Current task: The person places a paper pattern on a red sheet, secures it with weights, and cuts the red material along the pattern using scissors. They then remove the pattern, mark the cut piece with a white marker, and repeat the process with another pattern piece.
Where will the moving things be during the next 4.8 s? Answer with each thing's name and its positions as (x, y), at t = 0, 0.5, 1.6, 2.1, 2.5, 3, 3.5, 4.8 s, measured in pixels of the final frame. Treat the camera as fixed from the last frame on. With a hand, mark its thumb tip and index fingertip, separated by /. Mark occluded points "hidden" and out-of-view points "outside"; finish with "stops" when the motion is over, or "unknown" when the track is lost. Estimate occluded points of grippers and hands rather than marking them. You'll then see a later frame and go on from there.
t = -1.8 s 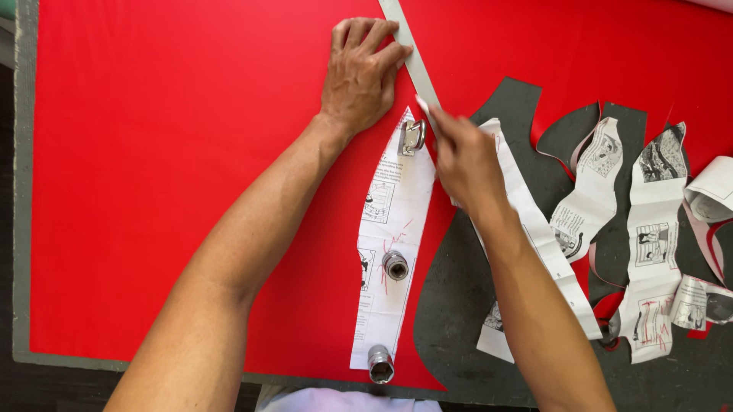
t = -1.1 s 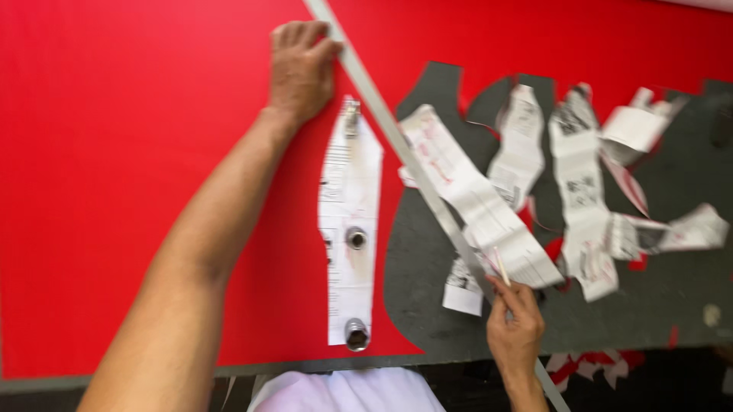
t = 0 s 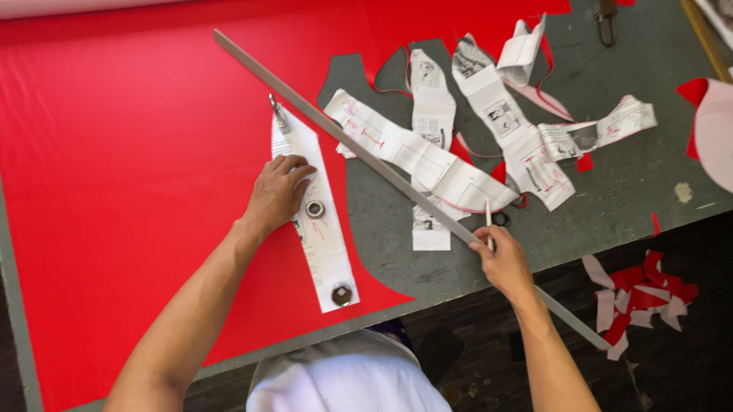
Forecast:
long metal ruler: (410, 191) (355, 206) (332, 220) (334, 220) (335, 222) (337, 226) (334, 224) (314, 199)
white marking pencil: (489, 225) (442, 355) (406, 375) (405, 376) (405, 375) (406, 375) (405, 375) (340, 231)
left hand: (307, 181)/(314, 170) (307, 183)/(311, 171) (312, 183)/(330, 165) (310, 185)/(330, 167) (308, 185)/(329, 166) (308, 184)/(329, 166) (308, 184)/(329, 165) (292, 168)/(328, 128)
right hand: (473, 244)/(478, 237) (432, 357)/(431, 358) (392, 377)/(393, 383) (390, 377)/(392, 384) (392, 377)/(392, 381) (394, 378)/(393, 380) (394, 377)/(392, 380) (342, 240)/(342, 218)

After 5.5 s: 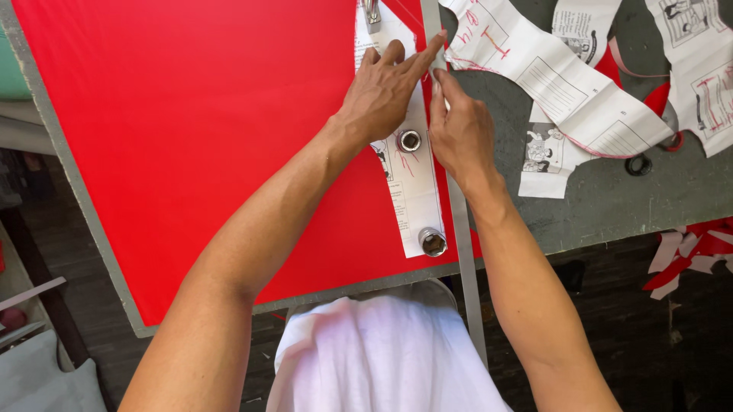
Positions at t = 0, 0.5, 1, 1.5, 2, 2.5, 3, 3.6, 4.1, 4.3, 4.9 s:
long metal ruler: (456, 195) (453, 153) (456, 143) outside outside outside stops
white marking pencil: (438, 82) (505, 326) (499, 320) outside outside outside outside outside outside outside hidden
black scissors with red-trimmed handle: (643, 161) (643, 161) (643, 161) (643, 161) (643, 161) (643, 161) (643, 161) (682, 197) (715, 226) outside (545, 334)
curved paper pattern marked with a red I: (550, 80) (550, 80) (550, 80) (550, 80) (550, 80) (550, 80) (550, 80) (550, 80) (594, 133) (600, 141) (556, 150)
left hand: (390, 83)/(449, 17) (392, 91)/(441, 34) (340, 149)/(357, 103) (348, 218)/(355, 187) (363, 197)/(366, 165) (371, 191)/(370, 160) (365, 195)/(362, 166) (367, 197)/(366, 165) (361, 204)/(361, 174) (371, 211)/(375, 184) (431, 257)/(451, 228)
right hand: (435, 85)/(431, 65) (502, 333)/(504, 304) (483, 324)/(478, 320) (713, 242)/outside outside outside outside (709, 189)/outside (728, 229)/outside outside (545, 371)/(531, 335)

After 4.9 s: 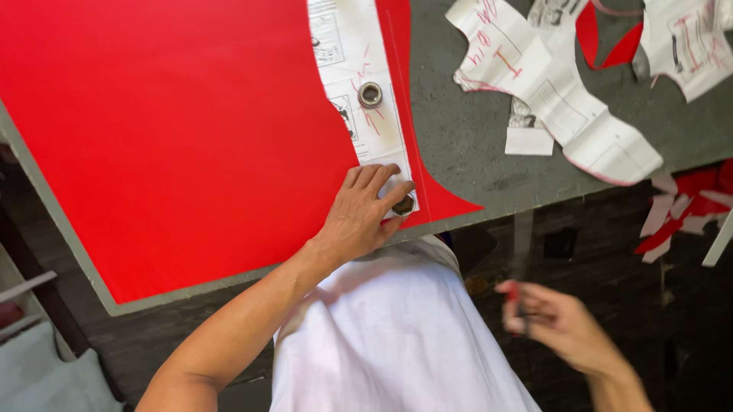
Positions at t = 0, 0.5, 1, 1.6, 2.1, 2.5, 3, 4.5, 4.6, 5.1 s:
black scissors with red-trimmed handle: (521, 292) (445, 284) (442, 274) (439, 266) (432, 244) (432, 232) (429, 217) (425, 174) (424, 169) (422, 151)
left hand: (396, 217)/(413, 184) (385, 217)/(399, 189) (382, 219)/(399, 188) (382, 220)/(398, 189) (380, 220)/(394, 189) (382, 219)/(391, 188) (382, 218)/(389, 187) (370, 128)/(375, 65) (369, 128)/(375, 63) (368, 128)/(372, 52)
right hand: (517, 326)/(504, 292) (439, 328)/(440, 305) (428, 323)/(436, 299) (424, 311)/(432, 292) (413, 288)/(426, 273) (411, 274)/(423, 259) (407, 257)/(421, 243) (398, 205)/(410, 194) (398, 199)/(409, 188) (395, 179)/(404, 170)

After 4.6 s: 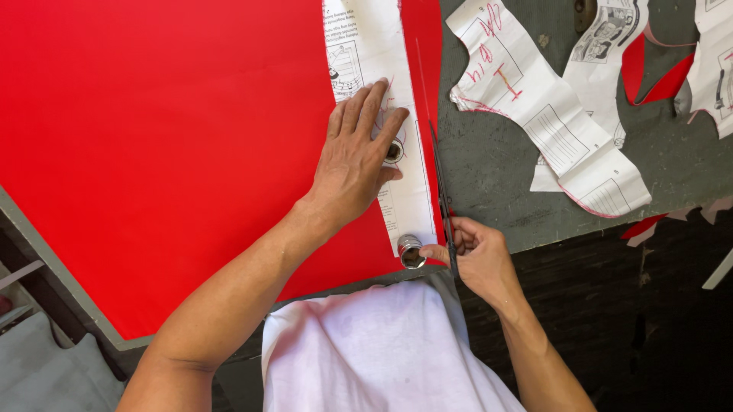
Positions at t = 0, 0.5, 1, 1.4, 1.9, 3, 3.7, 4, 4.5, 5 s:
black scissors with red-trimmed handle: (443, 201) (442, 184) (437, 159) (436, 149) (431, 126) (421, 89) (482, 45) (490, 33) (473, 12) outside
left hand: (394, 176)/(405, 113) (393, 175)/(403, 103) (397, 177)/(401, 98) (395, 70)/(385, 19) (392, 76)/outside (393, 77)/outside outside outside outside outside
right hand: (423, 251)/(432, 233) (421, 232)/(428, 217) (416, 211)/(425, 199) (414, 202)/(427, 196) (407, 181)/(419, 174) (393, 141)/(402, 142) (492, 108)/(491, 101) (503, 98)/(504, 88) (484, 80)/(492, 69) (469, 57)/(481, 46)

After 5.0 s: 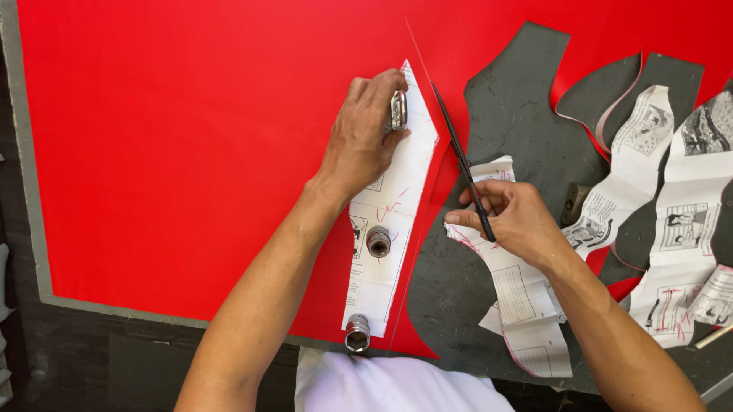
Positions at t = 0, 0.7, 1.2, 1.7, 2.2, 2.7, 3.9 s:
black scissors with red-trimmed handle: (464, 165) (455, 133) (447, 115) (483, 255) (386, 389) (327, 408) (309, 402)
left hand: (405, 133)/(405, 88) (407, 131)/(406, 84) (408, 133)/(408, 87) (408, 159)/(389, 106) (353, 279)/(364, 257) (319, 353)/(333, 342) (282, 343)/(287, 324)
right hand: (449, 219)/(464, 212) (438, 187)/(450, 176) (433, 172)/(440, 158) (465, 316)/(472, 296) outside outside outside

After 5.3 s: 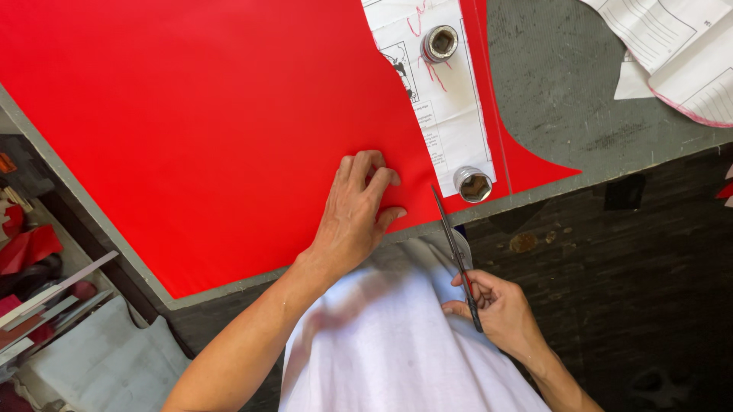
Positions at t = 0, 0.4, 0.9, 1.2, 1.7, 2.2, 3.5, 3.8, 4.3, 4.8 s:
black scissors with red-trimmed handle: (456, 259) (453, 245) (447, 227) (444, 217) (442, 201) (442, 183) (453, 122) (461, 106) (466, 82) (454, 129)
large red sheet: (223, 114) (223, 114) (223, 114) (223, 114) (223, 114) (223, 114) (223, 114) (223, 114) (223, 114) (198, 108)
left hand: (400, 214)/(394, 183) (399, 214)/(393, 184) (399, 213)/(394, 182) (399, 211)/(394, 182) (399, 210)/(394, 180) (399, 207)/(393, 179) (399, 199)/(396, 179) (397, 199)/(395, 177) (421, 207)/(399, 175) (339, 165)/(319, 167)
right hand: (443, 309)/(453, 288) (436, 297)/(448, 278) (430, 280)/(443, 261) (427, 270)/(441, 251) (426, 258)/(440, 240) (428, 243)/(444, 230) (454, 189)/(472, 176) (471, 174)/(487, 156) (479, 149)/(503, 129) (457, 198)/(464, 187)

